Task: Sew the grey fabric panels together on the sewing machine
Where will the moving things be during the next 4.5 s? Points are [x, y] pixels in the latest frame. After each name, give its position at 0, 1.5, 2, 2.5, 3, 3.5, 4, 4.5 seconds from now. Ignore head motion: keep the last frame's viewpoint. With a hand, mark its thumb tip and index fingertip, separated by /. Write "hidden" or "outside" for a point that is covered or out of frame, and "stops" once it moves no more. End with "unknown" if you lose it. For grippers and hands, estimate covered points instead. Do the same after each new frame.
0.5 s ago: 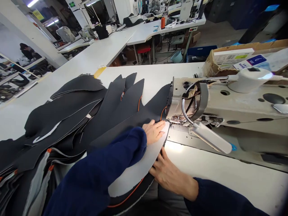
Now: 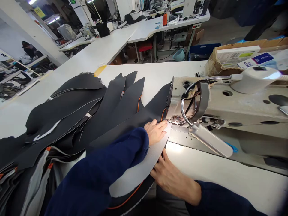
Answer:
grey and black fabric panels with orange piping: [144, 161] [150, 129] [149, 124] [147, 121] [147, 119] [148, 117] stops
left hand: [167, 132]/[168, 124] [162, 155]/[165, 139] [166, 146]/[165, 141] [165, 143]/[166, 138] [165, 140]/[166, 137] [162, 144]/[161, 143] [164, 136]/[165, 136] [162, 142]/[161, 141]
right hand: [154, 174]/[150, 169] [161, 176]/[157, 161] [158, 179]/[154, 165] [159, 170]/[154, 160] [160, 161]/[156, 156] [158, 159]/[155, 162] [158, 152]/[155, 147] [162, 149]/[158, 143]

